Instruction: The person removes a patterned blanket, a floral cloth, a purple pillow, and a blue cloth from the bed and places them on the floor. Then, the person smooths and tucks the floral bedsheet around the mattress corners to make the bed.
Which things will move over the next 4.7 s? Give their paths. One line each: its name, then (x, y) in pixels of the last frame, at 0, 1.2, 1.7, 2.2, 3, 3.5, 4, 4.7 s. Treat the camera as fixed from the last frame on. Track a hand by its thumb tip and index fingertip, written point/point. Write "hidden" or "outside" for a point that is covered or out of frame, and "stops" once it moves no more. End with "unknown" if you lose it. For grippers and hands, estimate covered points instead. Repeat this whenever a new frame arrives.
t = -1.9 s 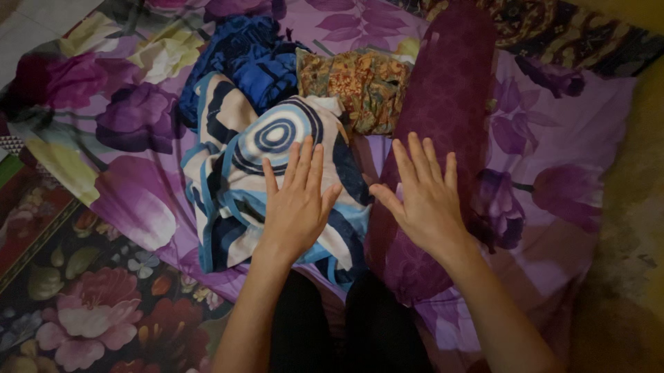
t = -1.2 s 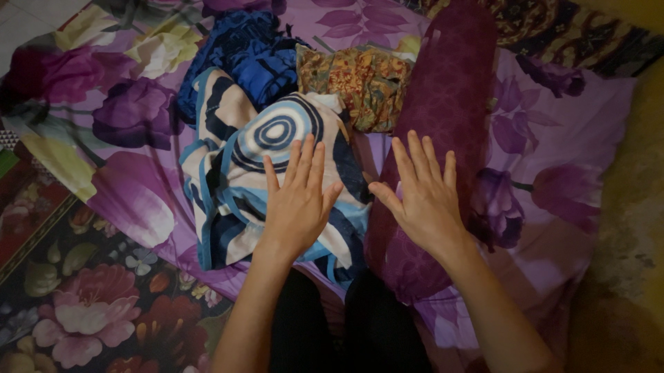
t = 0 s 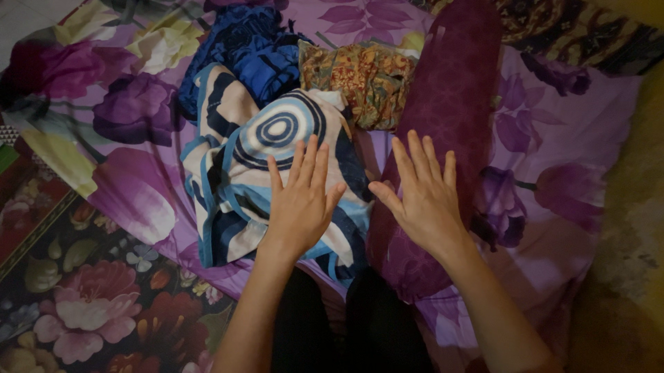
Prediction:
blue and cream patterned blanket: (270, 176) (281, 183) (287, 193) (260, 223) (172, 319) (172, 345) outside outside
left hand: (342, 185)/(321, 144) (261, 181)/(214, 173) (311, 257)/(296, 236) (262, 311)/(238, 302) (226, 307)/(209, 298) (190, 332)/(176, 325) (162, 366)/(149, 361) outside
right hand: (372, 187)/(399, 140) (345, 194)/(358, 185) (354, 204)/(339, 208) (277, 245)/(272, 242) (275, 209)/(251, 185) (209, 294)/(184, 277) outside (115, 368)/(95, 369)

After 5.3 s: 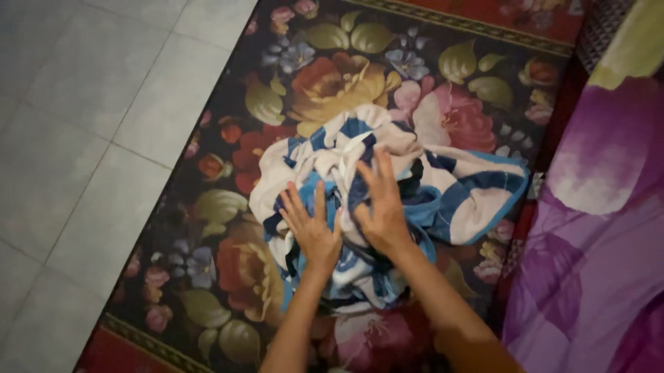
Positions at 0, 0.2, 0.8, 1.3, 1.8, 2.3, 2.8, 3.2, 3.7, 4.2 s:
blue and cream patterned blanket: (358, 202) (427, 213) stops
left hand: (337, 212)/(318, 184) (342, 206)/(331, 176) (334, 200)/(333, 182) (492, 222)/(511, 194) outside outside outside outside outside outside
right hand: (359, 205)/(360, 167) (339, 212)/(337, 172) (357, 216)/(352, 187) (489, 232)/(517, 198) outside outside outside outside outside outside

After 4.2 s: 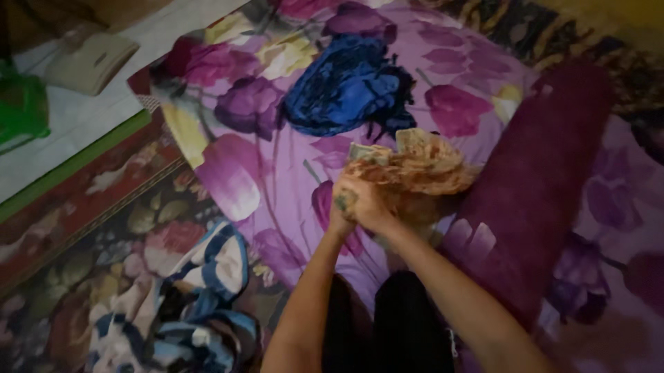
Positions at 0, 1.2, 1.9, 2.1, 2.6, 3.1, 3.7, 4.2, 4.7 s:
orange floral cloth: (407, 176) (68, 281) (141, 332) (136, 337) (156, 352) stops
purple bolster pillow: (529, 197) (529, 197) (529, 197) (529, 197) (529, 197) (529, 197) (529, 197) (529, 197) (512, 196)
left hand: (361, 195)/(347, 172) (38, 352)/outside outside (168, 362)/outside (159, 366)/(123, 359) (227, 228)/(209, 208) (414, 175)/(415, 152) (501, 194)/(504, 175) (508, 194)/(494, 160)
right hand: (348, 200)/(343, 194) (90, 245)/(80, 246) (191, 314)/(177, 307) (190, 339)/(176, 330) (181, 335)/(170, 328) (237, 232)/(230, 210) (415, 176)/(427, 155) (503, 194)/(529, 181) (511, 196)/(566, 206)

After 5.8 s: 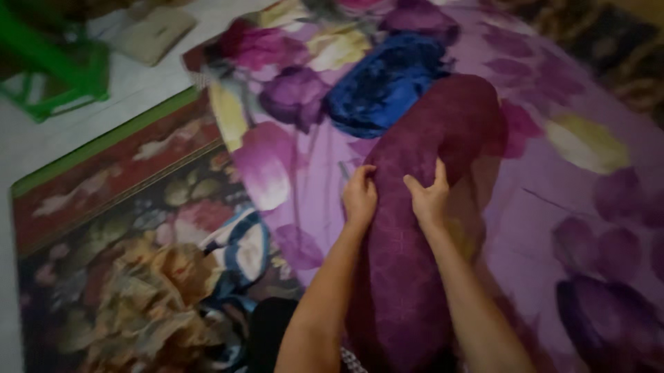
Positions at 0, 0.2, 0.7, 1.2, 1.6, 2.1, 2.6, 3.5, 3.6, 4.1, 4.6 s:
purple bolster pillow: (415, 212) (364, 203) (244, 222) (149, 251) (129, 251) (147, 256) (170, 280) stops
blue fringed cloth: (384, 81) (384, 81) (384, 81) (384, 81) (384, 81) (384, 81) (384, 81) (384, 81) (384, 81) (384, 81) (387, 101)
left hand: (369, 179)/(372, 169) (308, 187)/(308, 176) (165, 230)/(165, 222) (77, 287)/(73, 280) (86, 269)/(80, 264) (195, 260)/(175, 257) (177, 226)/(159, 210) (330, 104)/(323, 91) (346, 101)/(338, 88) (368, 116)/(360, 102) (373, 123)/(354, 118)
right hand: (406, 176)/(430, 154) (341, 178)/(364, 152) (202, 201)/(213, 168) (63, 244)/(39, 224) (67, 231)/(38, 225) (171, 265)/(168, 249) (170, 224)/(167, 204) (339, 105)/(349, 84) (354, 105)/(365, 86) (378, 118)/(396, 97) (373, 140)/(386, 126)

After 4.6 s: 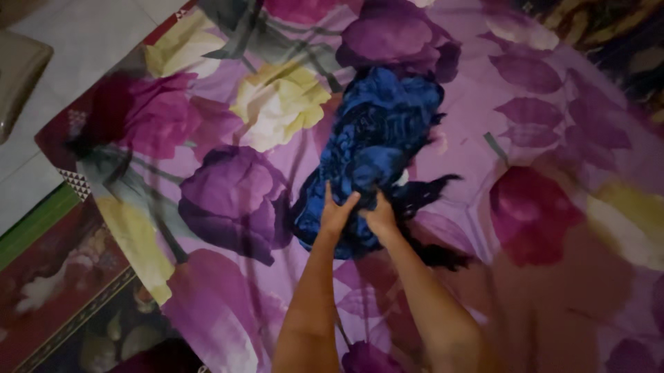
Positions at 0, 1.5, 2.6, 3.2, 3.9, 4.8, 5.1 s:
blue fringed cloth: (371, 166) outside outside outside stops
left hand: (357, 196)/(326, 182) outside outside outside outside outside/(357, 364) outside/(360, 349)
right hand: (359, 211)/(372, 186) outside outside outside outside/(303, 366) outside outside/(457, 358)

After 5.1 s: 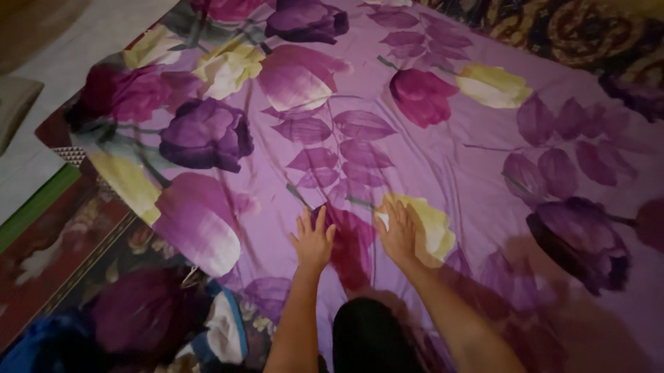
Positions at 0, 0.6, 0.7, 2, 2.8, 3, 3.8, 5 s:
purple floral bedsheet: (368, 155) (368, 155) (368, 155) (368, 155) (368, 155) (368, 155) (373, 130) (376, 135)
left hand: (334, 226)/(321, 207) (338, 193)/(324, 171) (340, 193)/(328, 171) (498, 274)/(494, 240) (522, 302)/(515, 267) (514, 311)/(508, 274) (519, 361)/(533, 352) outside
right hand: (377, 219)/(386, 198) (362, 199)/(381, 176) (363, 199)/(385, 177) (519, 281)/(558, 270) (526, 297)/(557, 279) (523, 299)/(552, 280) (563, 324)/(595, 308) (598, 362)/(632, 356)

